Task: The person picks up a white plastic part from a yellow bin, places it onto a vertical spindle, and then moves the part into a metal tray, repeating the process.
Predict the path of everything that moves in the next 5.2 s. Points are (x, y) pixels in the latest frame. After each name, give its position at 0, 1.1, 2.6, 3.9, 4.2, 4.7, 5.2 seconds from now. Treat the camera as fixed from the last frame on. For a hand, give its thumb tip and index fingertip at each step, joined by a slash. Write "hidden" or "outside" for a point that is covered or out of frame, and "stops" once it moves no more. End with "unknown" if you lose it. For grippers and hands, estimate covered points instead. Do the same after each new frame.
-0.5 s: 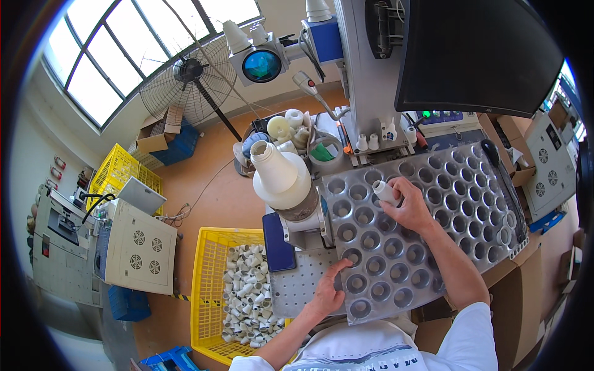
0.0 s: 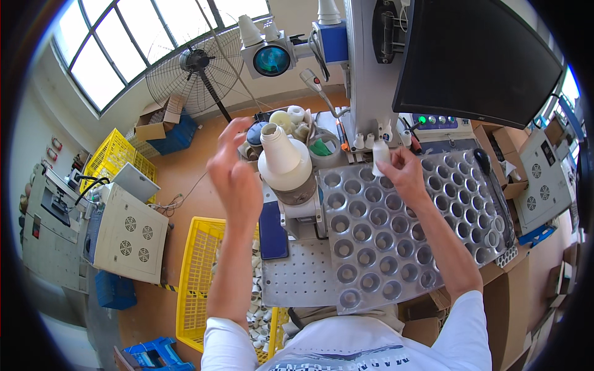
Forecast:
white plastic pipe fitting: (381, 156) (269, 144) (269, 144) (187, 256) hidden hidden hidden
white plastic pipe fitting: (493, 238) (494, 236) (396, 179) (271, 143) stops
white plastic pipe fitting: (498, 223) (498, 223) (498, 223) (498, 223) (491, 220) (459, 204) (391, 192)
left hand: (242, 152)/(249, 136) (293, 273)/(294, 267) (329, 280)/(340, 257) (174, 249)/(178, 244) (232, 273)/(236, 264) (328, 279)/(342, 259) (330, 280)/(344, 259)
right hand: (379, 166)/(394, 167) (487, 237)/(505, 228) (393, 189)/(401, 177) (365, 191)/(377, 183) (482, 227)/(494, 208) (463, 206)/(465, 192) (393, 201)/(401, 186)

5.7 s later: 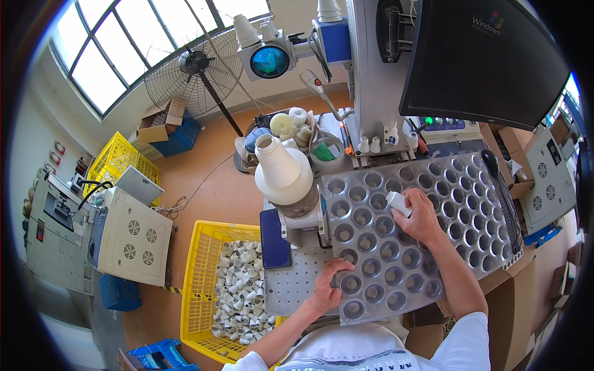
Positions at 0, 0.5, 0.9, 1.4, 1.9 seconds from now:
white plastic pipe fitting: (270, 153) (270, 153) (210, 227) hidden hidden
white plastic pipe fitting: (399, 204) (404, 190) (273, 150) (285, 146) (285, 146)
left hand: (334, 288)/(348, 269) (234, 206)/(242, 180) (199, 237)/(212, 224) (221, 288)/(220, 275) (294, 289)/(288, 277)
right hand: (398, 211)/(408, 203) (399, 196)/(416, 191) (274, 164)/(304, 160) (428, 185)/(433, 190) (434, 182)/(440, 188)

